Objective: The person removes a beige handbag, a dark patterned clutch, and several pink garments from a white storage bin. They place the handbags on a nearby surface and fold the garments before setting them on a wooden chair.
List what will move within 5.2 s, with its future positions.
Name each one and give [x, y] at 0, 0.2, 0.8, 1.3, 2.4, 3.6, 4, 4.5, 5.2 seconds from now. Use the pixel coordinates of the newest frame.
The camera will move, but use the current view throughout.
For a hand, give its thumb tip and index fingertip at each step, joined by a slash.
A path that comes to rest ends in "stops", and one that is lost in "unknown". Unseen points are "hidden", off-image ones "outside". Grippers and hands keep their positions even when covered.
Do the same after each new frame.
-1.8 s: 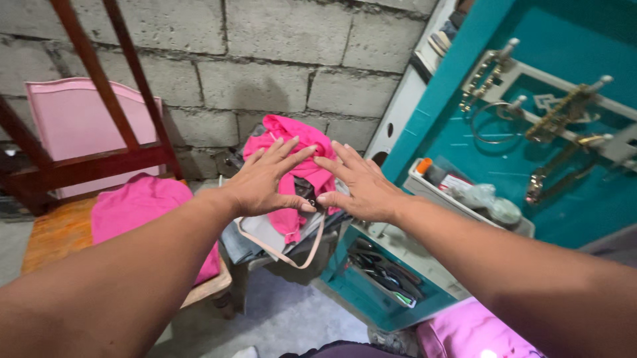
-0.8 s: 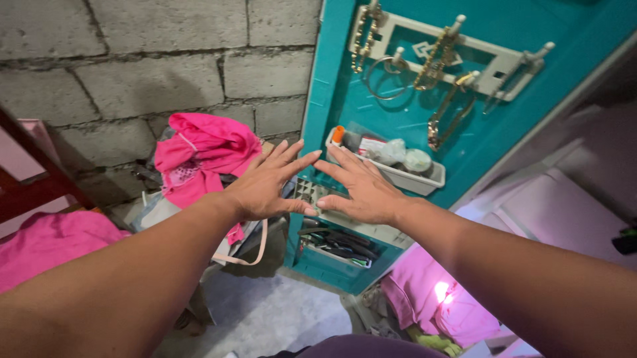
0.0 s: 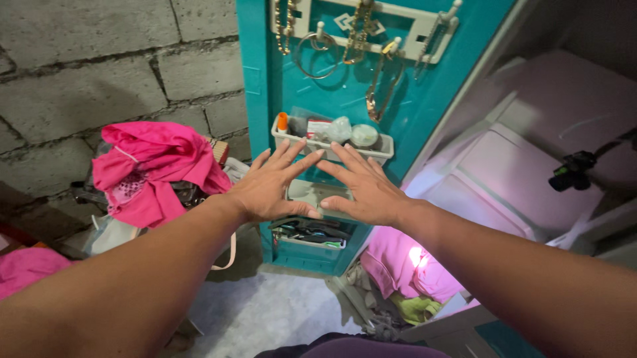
left hand: [315, 219]/[320, 152] [327, 227]/[334, 158] [367, 240]/[382, 172] [402, 239]/[423, 174] [443, 254]/[468, 203] [433, 269]/[448, 235] [421, 274]/[436, 244] [413, 275]/[425, 245] [406, 278]/[419, 248]
right hand: [325, 207]/[320, 165] [338, 213]/[336, 171] [375, 216]/[380, 178] [413, 212]/[424, 175] [461, 226]/[473, 203] [435, 260]/[450, 242] [423, 272]/[437, 255] [407, 284]/[420, 265] [391, 297]/[396, 278]

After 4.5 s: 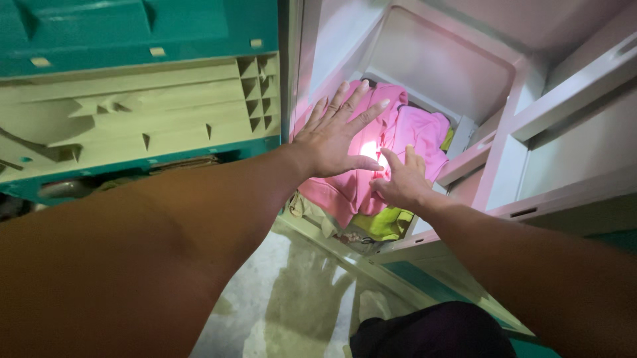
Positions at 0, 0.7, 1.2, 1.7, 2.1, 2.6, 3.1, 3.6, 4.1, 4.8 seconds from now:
dusty pink hoodie: [350, 176] [350, 176] [358, 156] [396, 125] hidden hidden hidden hidden hidden hidden
left hand: [378, 172]/[384, 104] [368, 181]/[374, 118] [357, 195]/[372, 126] [360, 186]/[385, 103] [373, 161]/[403, 47] [388, 100]/outside [439, 20]/outside unknown
right hand: [372, 187]/[383, 148] [353, 217]/[354, 184] [350, 203]/[353, 193] [375, 181]/[370, 175] [407, 103]/[392, 86] [463, 8]/outside outside unknown

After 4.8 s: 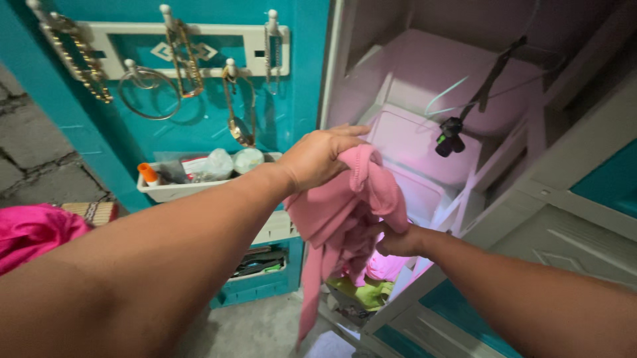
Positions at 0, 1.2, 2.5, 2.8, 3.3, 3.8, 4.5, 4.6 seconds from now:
dusty pink hoodie: [343, 214] [341, 237] [314, 257] [309, 267] [288, 267] [264, 271] [202, 286] [195, 285]
left hand: [350, 165]/[373, 151] [327, 234]/[334, 150] [310, 235]/[310, 209] [303, 241]/[305, 212] [268, 255]/[264, 197] [234, 263]/[220, 220] [167, 278]/[148, 228] [155, 283]/[136, 235]
right hand: [386, 252]/[361, 244] [376, 179]/[367, 181] [329, 222]/[324, 161] [319, 223]/[305, 208] [280, 208]/[270, 199] [243, 211]/[239, 204] [169, 215]/[151, 205] [158, 216]/[141, 206]

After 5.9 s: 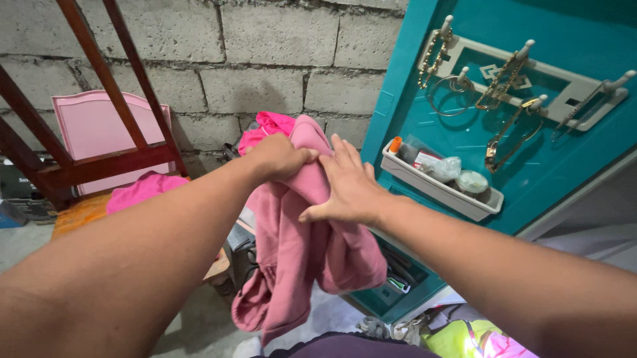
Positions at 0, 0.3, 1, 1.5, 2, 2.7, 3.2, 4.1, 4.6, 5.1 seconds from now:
dusty pink hoodie: [302, 231] [308, 221] [290, 214] [259, 200] [255, 198] [213, 186] [154, 164] [38, 136] outside outside
left hand: [314, 155]/[286, 159] [318, 147]/[289, 155] [284, 177]/[278, 149] [234, 148]/[245, 136] [237, 135]/[250, 114] [215, 151]/[171, 98] [174, 128]/[146, 86] [73, 98]/[55, 72] [31, 118]/[8, 99] outside
right hand: [307, 221]/[322, 153] [323, 182]/[316, 151] [313, 147]/[319, 136] [300, 146]/[305, 111] [280, 172]/[269, 101] [234, 132]/[226, 110] [185, 113]/[175, 98] [102, 101]/[83, 76] [76, 125]/[49, 105] outside

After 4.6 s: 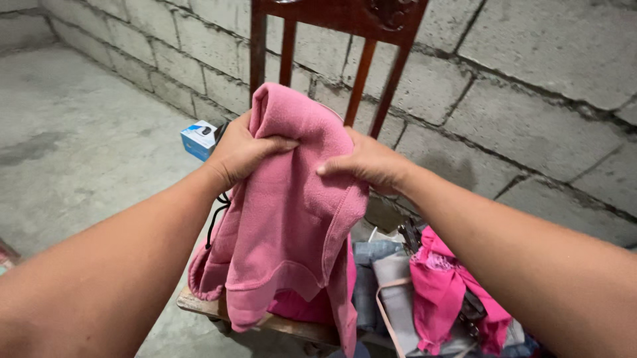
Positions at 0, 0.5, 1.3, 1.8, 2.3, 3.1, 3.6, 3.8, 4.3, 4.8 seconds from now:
dusty pink hoodie: [282, 211] [239, 182] [255, 227] [283, 242] stops
left hand: [290, 144]/[284, 120] [237, 115]/[234, 97] [265, 161]/[241, 149] [280, 190]/[257, 155] [314, 188]/[292, 149] [366, 198]/[344, 153] [408, 226]/[394, 169] [422, 234]/[409, 175] [462, 264]/[452, 197] [490, 291]/[482, 223]
right hand: [319, 169]/[307, 138] [273, 134]/[262, 114] [297, 172]/[309, 156] [317, 195]/[326, 169] [344, 200]/[353, 165] [377, 215]/[391, 179] [412, 231]/[430, 189] [425, 242]/[446, 197] [461, 268]/[488, 221] [488, 295]/[517, 248]

